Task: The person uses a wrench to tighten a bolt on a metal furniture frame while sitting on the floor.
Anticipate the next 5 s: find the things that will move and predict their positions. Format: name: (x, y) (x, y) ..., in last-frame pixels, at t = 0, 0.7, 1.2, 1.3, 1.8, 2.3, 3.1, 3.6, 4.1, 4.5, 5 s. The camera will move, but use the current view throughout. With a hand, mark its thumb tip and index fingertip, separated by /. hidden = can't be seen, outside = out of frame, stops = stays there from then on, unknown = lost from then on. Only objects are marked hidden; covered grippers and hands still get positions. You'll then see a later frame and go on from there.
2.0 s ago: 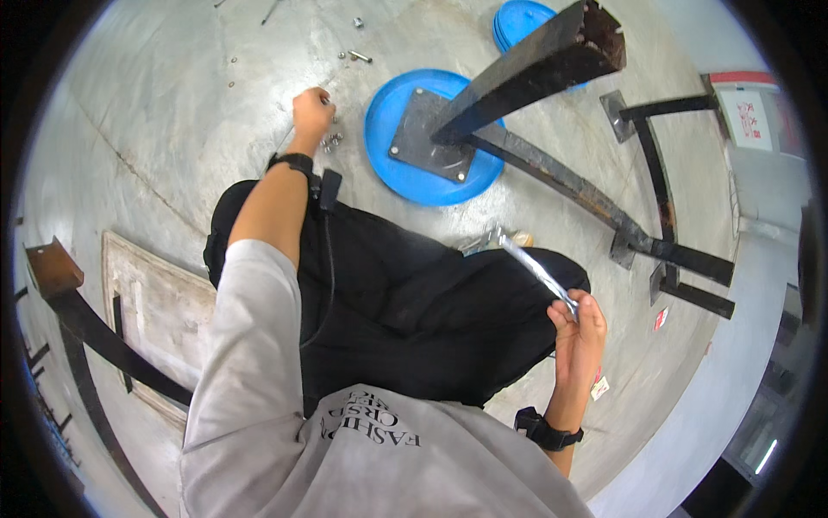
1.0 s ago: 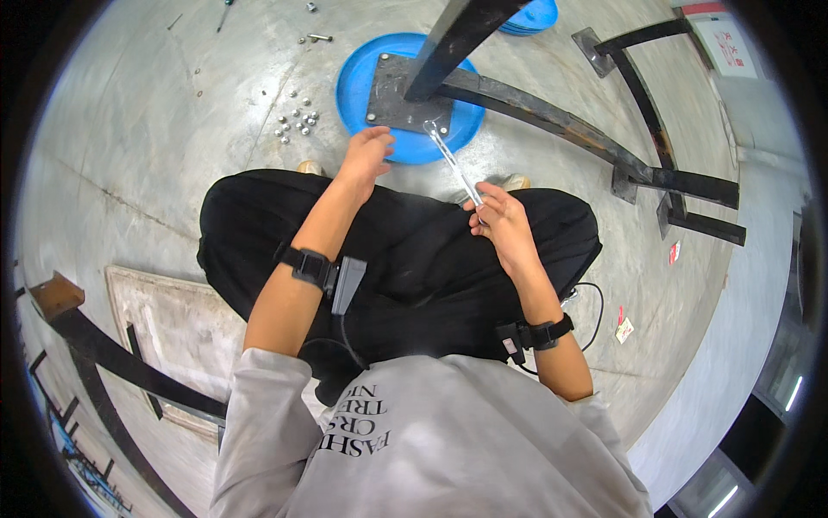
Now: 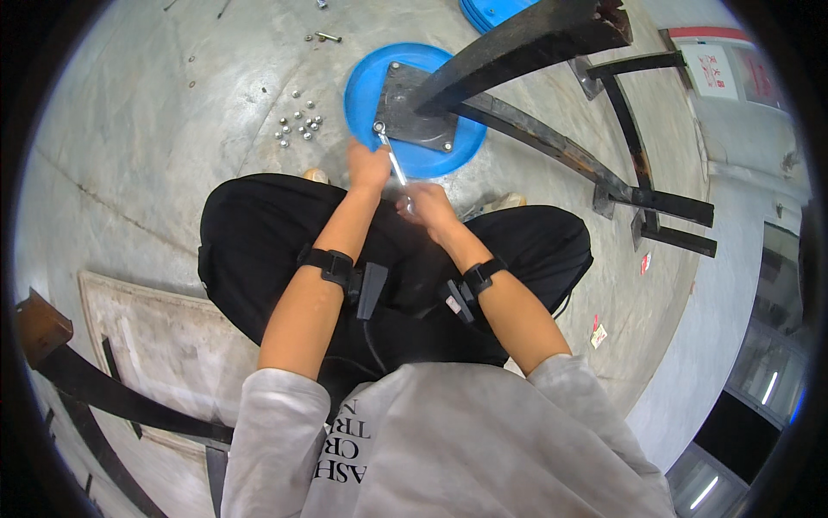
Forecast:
silver combination wrench: (396, 166) (382, 162) (380, 161) (377, 163) (365, 156) (384, 147) (400, 160) stops
left hand: (389, 142)/(369, 135) (370, 151)/(364, 156) (358, 150)/(353, 158) (355, 154)/(351, 160) (366, 156)/(358, 160) (371, 153)/(356, 151) (372, 147)/(347, 130) (386, 158)/(380, 125) stops
right hand: (410, 184)/(404, 194) (383, 169)/(373, 187) (378, 167)/(370, 189) (375, 167)/(370, 190) (353, 175)/(356, 192) (392, 153)/(389, 175) (420, 197)/(423, 181) (420, 198)/(419, 184) (429, 195)/(432, 153) (430, 197)/(444, 140) (434, 197)/(448, 148)

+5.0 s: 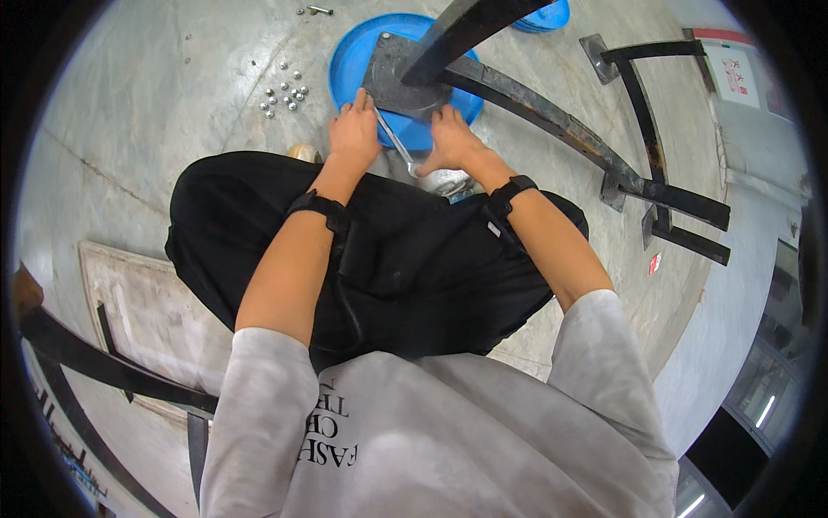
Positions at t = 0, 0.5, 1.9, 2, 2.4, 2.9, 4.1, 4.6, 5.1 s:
left hand: (371, 135)/(368, 98) (366, 148)/(366, 100) (394, 175)/(441, 125) (394, 173)/(440, 125) (398, 174)/(436, 128) (404, 177)/(434, 131) (406, 176)/(439, 129) (407, 177)/(441, 132) (417, 163)/(437, 130)
right hand: (423, 172)/(440, 122) (419, 174)/(435, 129) (412, 180)/(451, 135) (413, 176)/(452, 138) (412, 181)/(431, 159) (423, 177)/(437, 153) (424, 178)/(464, 135) (426, 180)/(462, 136) (423, 182)/(434, 152)

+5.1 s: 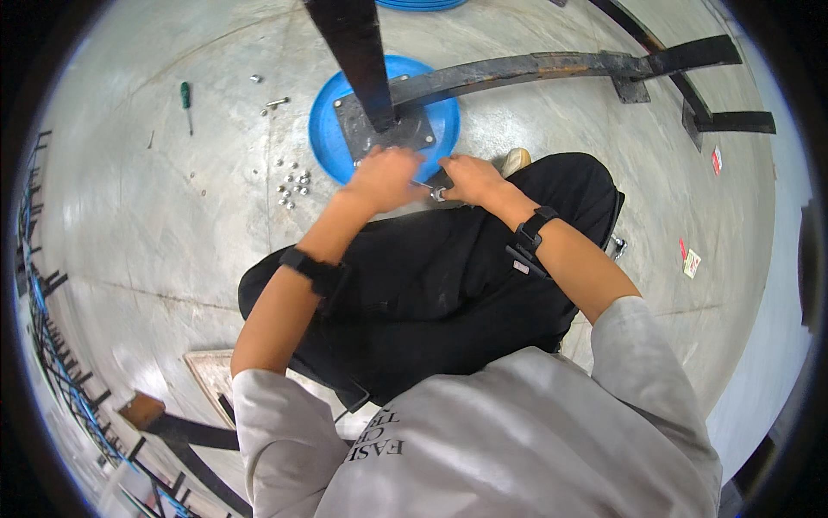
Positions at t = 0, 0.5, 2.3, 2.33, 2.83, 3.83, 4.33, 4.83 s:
silver combination wrench: (402, 181) (395, 181) (443, 134) (444, 133) (450, 131) (441, 115) (455, 122) (453, 124)
left hand: (424, 190)/(426, 152) (342, 68)/(250, 25) outside outside outside/(345, 3) outside outside outside
right hand: (448, 197)/(446, 165) (400, 185)/(407, 193) (445, 147)/(448, 161) (445, 147)/(450, 160) (455, 156)/(461, 159) (453, 123)/(460, 127) (452, 126)/(461, 130) (446, 131)/(458, 131)

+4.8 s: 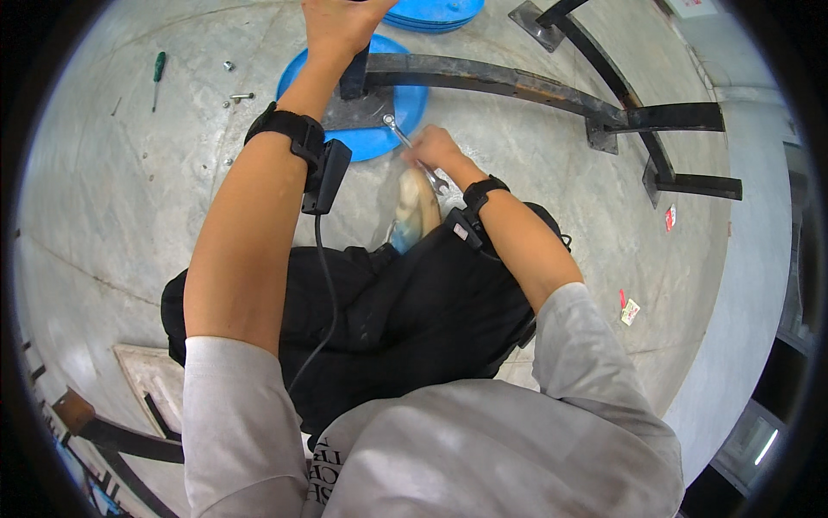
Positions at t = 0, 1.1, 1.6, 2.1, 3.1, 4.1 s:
silver combination wrench: (414, 152) (418, 140) (418, 140) (418, 140) (416, 145) (415, 133)
left hand: outside (380, 2)/outside outside outside outside outside
right hand: (403, 154)/(416, 157) (563, 81)/(565, 83) (552, 103)/(568, 88) (551, 107)/(567, 90) (447, 182)/(432, 151) (429, 148)/(434, 153)

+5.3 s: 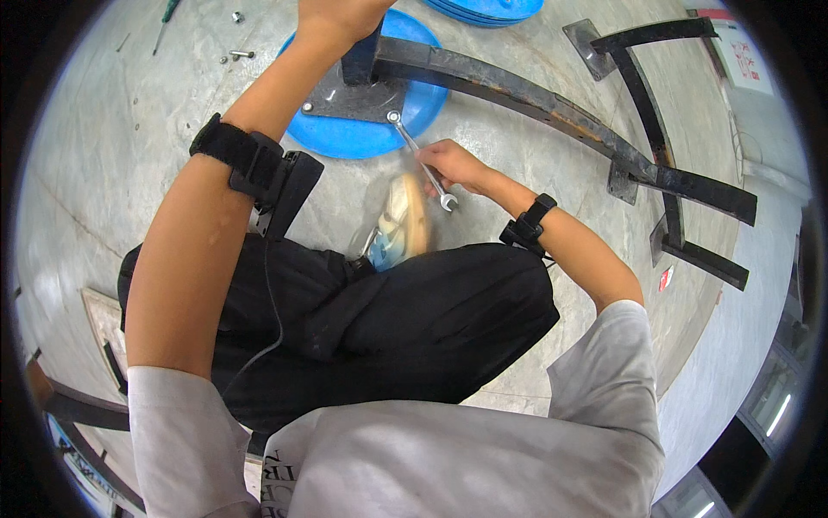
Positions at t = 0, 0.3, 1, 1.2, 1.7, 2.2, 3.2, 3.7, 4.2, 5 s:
silver combination wrench: (422, 159) (414, 155) (413, 153) (425, 155) (431, 159) (430, 152) (423, 151) (443, 135) (439, 132) (363, 227)
right hand: (416, 154)/(420, 172) (414, 154)/(421, 170) (446, 201)/(442, 200) (450, 210)/(453, 203) (440, 178)/(441, 118) (433, 185)/(434, 128) (435, 173)/(435, 187) (446, 152)/(470, 171) (457, 136)/(475, 147) (395, 188)/(383, 205)

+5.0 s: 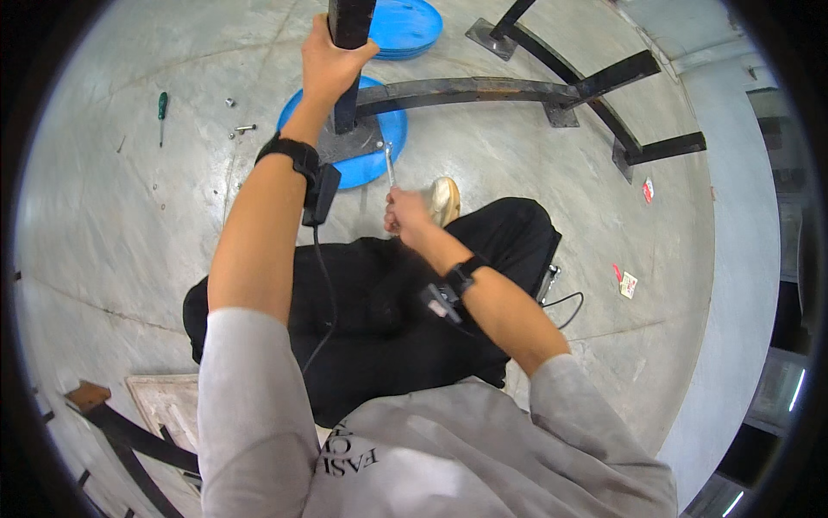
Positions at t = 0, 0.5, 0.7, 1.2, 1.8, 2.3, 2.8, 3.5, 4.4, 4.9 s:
silver combination wrench: (391, 179) (376, 177) (371, 178) (371, 178) (397, 172) (339, 187) (327, 197) (320, 215) (314, 190) (323, 178)
left hand: (380, 42)/(353, 26) (380, 42)/(353, 27) (378, 41)/(350, 24) (379, 38)/(353, 19) (378, 40)/(352, 18) (286, 179)/(287, 180) (309, 188)/(309, 191) (381, 63)/(320, 20) (324, 193)/(298, 194) (324, 191)/(327, 201)
right hand: (398, 185)/(394, 199) (374, 185)/(366, 199) (368, 184)/(360, 196) (372, 178)/(364, 193) (397, 177)/(398, 193) (345, 193)/(346, 214) (328, 202)/(323, 218) (316, 209)/(312, 230) (302, 221)/(298, 224) (543, 102)/(530, 83)

